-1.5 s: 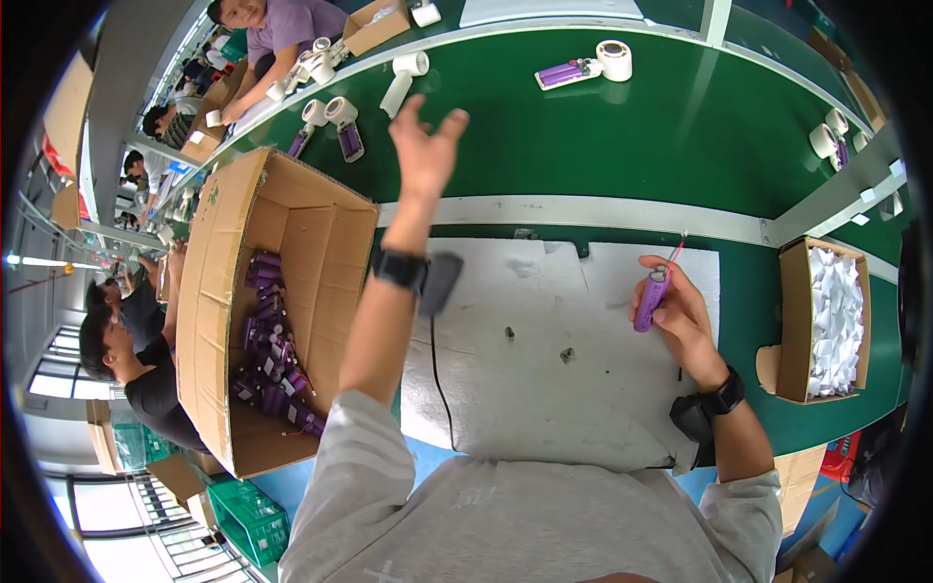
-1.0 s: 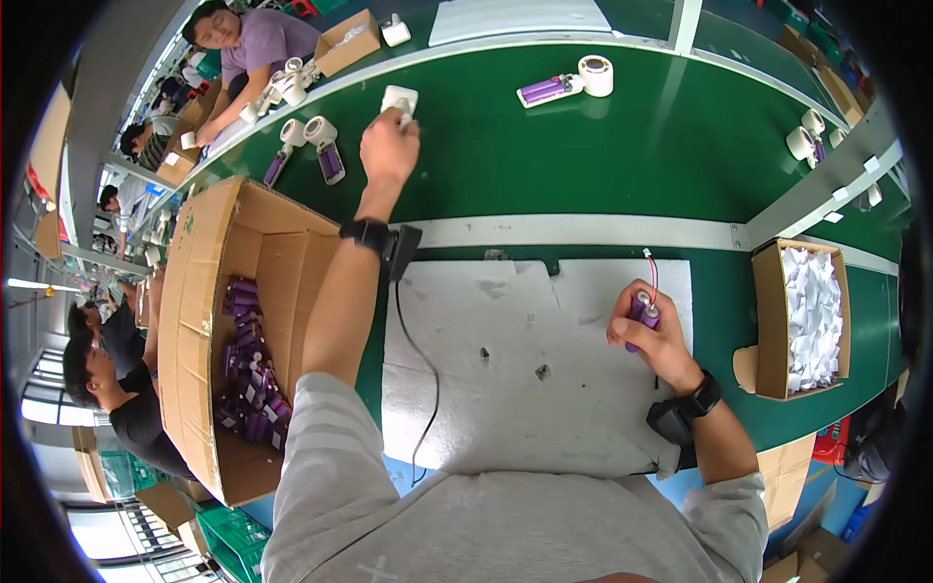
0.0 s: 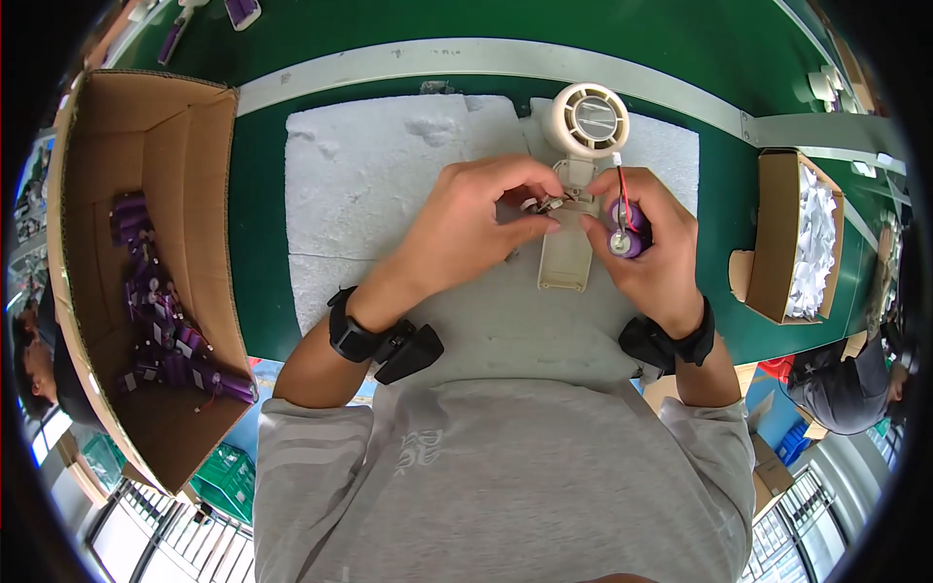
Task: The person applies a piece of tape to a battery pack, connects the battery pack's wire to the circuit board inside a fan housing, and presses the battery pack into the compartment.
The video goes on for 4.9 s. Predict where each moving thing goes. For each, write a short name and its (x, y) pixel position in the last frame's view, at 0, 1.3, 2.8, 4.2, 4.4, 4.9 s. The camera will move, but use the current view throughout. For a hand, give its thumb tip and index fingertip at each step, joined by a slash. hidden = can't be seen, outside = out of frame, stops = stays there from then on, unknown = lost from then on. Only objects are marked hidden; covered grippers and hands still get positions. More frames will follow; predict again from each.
purple battery pack with wire: (627, 229) (597, 258) (623, 225) (653, 232) (647, 246) (637, 249)
white handheld fan housing: (577, 178) (566, 185) stops
left hand: (554, 227)/(555, 185) (543, 235)/(568, 212) (557, 217)/(581, 152) (569, 217)/(584, 189) (566, 210)/(581, 184) (562, 211)/(583, 187)
right hand: (586, 219)/(604, 190) (586, 250)/(577, 229) (590, 207)/(597, 186) (604, 204)/(603, 198) (595, 217)/(599, 208) (591, 223)/(590, 214)

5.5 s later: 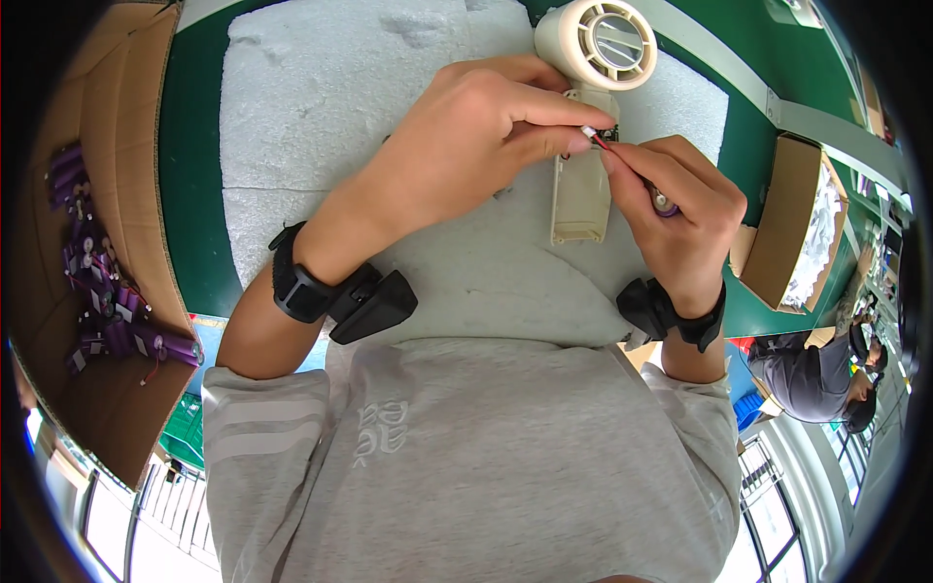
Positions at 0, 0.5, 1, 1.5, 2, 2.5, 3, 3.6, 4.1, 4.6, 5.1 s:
purple battery pack with wire: (663, 201) (648, 210) (642, 211) (650, 202) (651, 182) (638, 223) (671, 229) (594, 202) (586, 189) (582, 184) (579, 177)
white handheld fan housing: (589, 117) (596, 115) (597, 113) (595, 126) (602, 123) (584, 84) (605, 96) (606, 87) (599, 84) (594, 89) (598, 92)
left hand: (571, 147)/(603, 120) (567, 152)/(613, 121) (560, 147)/(611, 122) (562, 157)/(611, 139) (573, 165)/(628, 148) (569, 135)/(604, 110) (558, 155)/(595, 117) (539, 143)/(589, 118) (535, 140)/(587, 117) (540, 151)/(594, 113) (544, 172)/(585, 112)
right hand: (612, 164)/(616, 152) (606, 174)/(608, 162) (596, 176)/(601, 167) (598, 162)/(615, 121) (618, 166)/(627, 127) (633, 207)/(621, 149) (665, 315)/(619, 162) (568, 259)/(577, 150) (580, 242)/(583, 189) (589, 229)/(595, 209) (573, 218)/(595, 158)

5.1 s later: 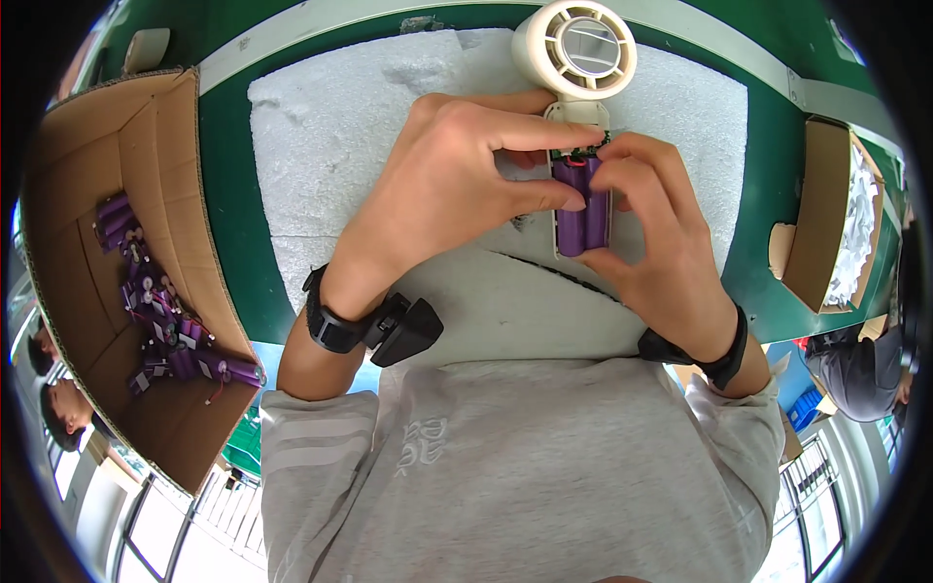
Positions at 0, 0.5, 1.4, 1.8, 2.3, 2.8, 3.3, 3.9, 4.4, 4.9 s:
purple battery pack with wire: (580, 206) (604, 271) hidden hidden hidden hidden hidden hidden hidden hidden
white handheld fan housing: (579, 120) (614, 165) hidden hidden hidden hidden hidden hidden hidden hidden
purple battery pack with wire: hidden hidden hidden hidden hidden hidden (660, 178) (636, 133) stops
left hand: (555, 198)/(585, 132) (578, 209)/(608, 154) (209, 161)/(155, 153) (137, 223)/(119, 236) (140, 228)/(130, 233) (113, 262)/(108, 271) (636, 204)/(665, 147) (617, 178)/(655, 122) (620, 189)/(657, 138) (619, 187)/(655, 127)
right hand: (592, 239)/(598, 181) (587, 208)/(602, 180) (657, 142)/(646, 106) (657, 127)/(650, 108) (656, 126)/(650, 108) (654, 128)/(650, 112) (639, 179)/(608, 189) (635, 160)/(600, 165) (643, 161)/(610, 183) (644, 170)/(595, 167)

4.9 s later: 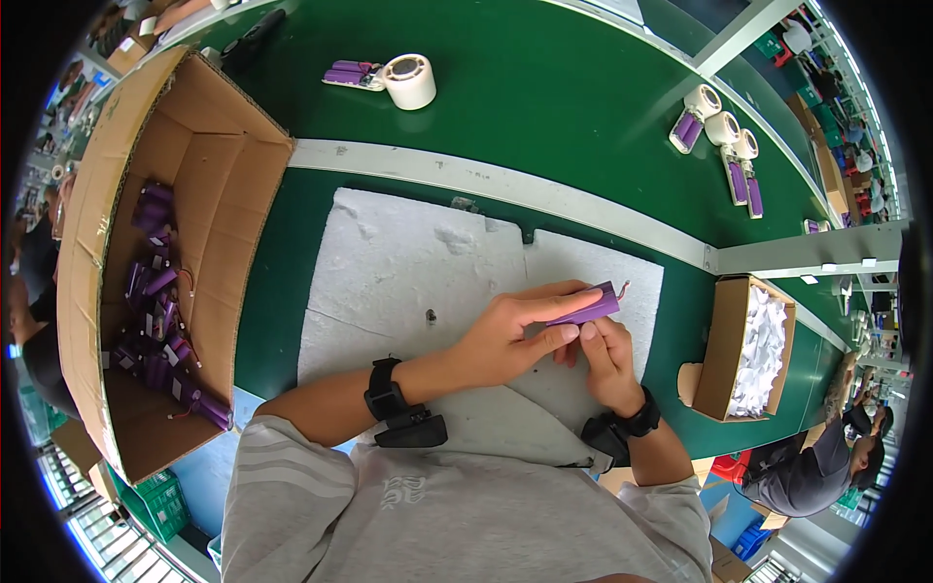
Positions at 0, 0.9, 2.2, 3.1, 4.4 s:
right hand: (587, 325)/(555, 324) (584, 325)/(558, 333) (582, 326)/(559, 338) stops

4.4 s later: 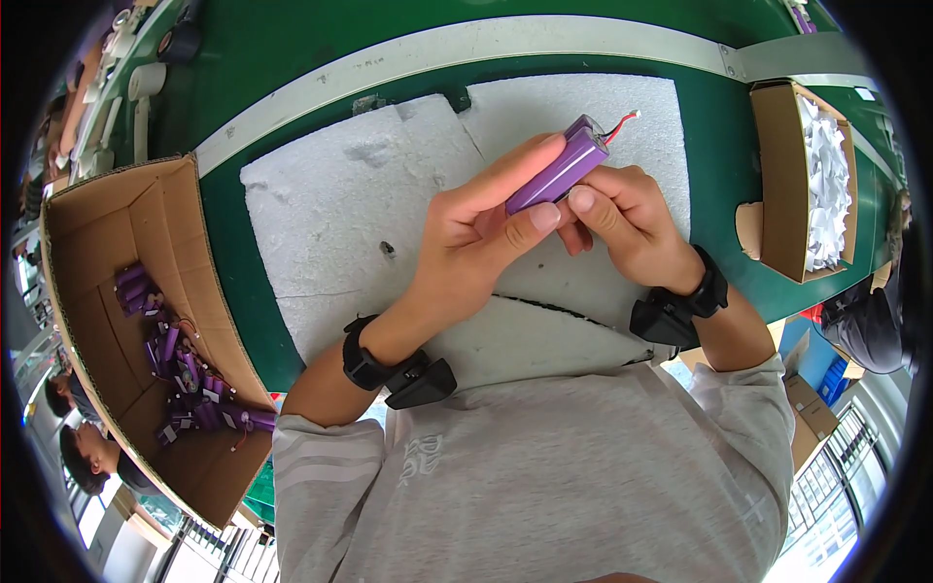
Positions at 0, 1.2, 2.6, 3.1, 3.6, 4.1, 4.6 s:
purple battery pack with wire: (558, 168) (577, 188) (480, 102) (618, 180) (615, 190) stops
white handheld fan housing with battery: (143, 102) (143, 102) (143, 102) (143, 102) (225, 38) outside outside
right hand: (574, 193)/(560, 225) (583, 203)/(563, 221) (695, 526)/(646, 507) (584, 157)/(578, 144) (577, 166)/(573, 158) (580, 165)/(575, 155) (581, 173)/(578, 162)

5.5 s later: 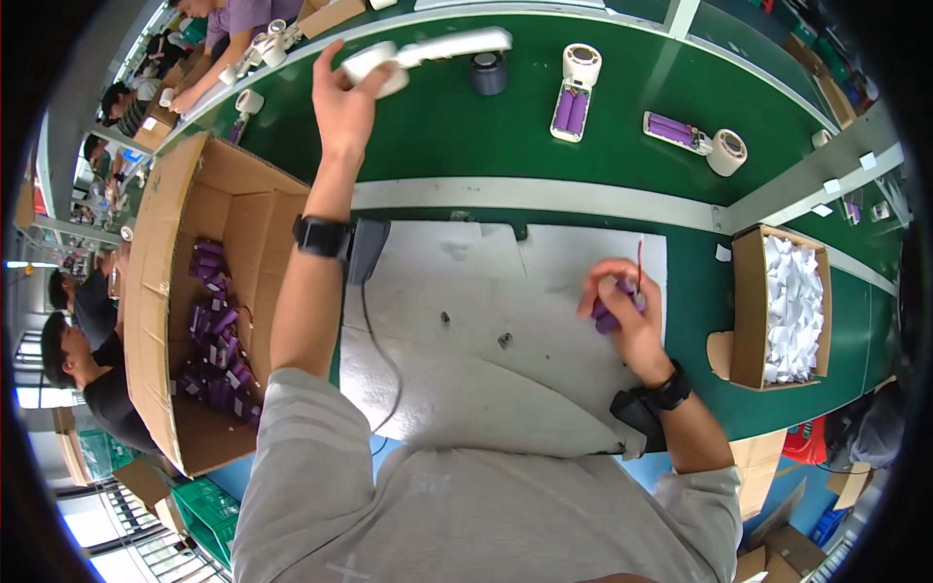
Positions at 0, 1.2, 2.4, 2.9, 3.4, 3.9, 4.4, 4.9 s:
purple battery pack with wire: (617, 306) (589, 334) (578, 338) (578, 340) (579, 346) (587, 334) (594, 327) (592, 325)
white handheld fan housing: (413, 55) (554, 293) stops
left hand: (388, 70)/(350, 50) (539, 324)/(540, 307) (516, 329)/(537, 316) (513, 322)/(532, 315) (541, 332)/(545, 310) (547, 328)/(558, 282) (545, 324)/(558, 295) (545, 319)/(536, 299)
right hand: (599, 283)/(590, 271) (564, 325)/(563, 303) (562, 328)/(557, 317) (565, 329)/(559, 318) (561, 334)/(556, 322) (562, 318)/(557, 301) (568, 317)/(564, 299) (566, 312)/(565, 294)

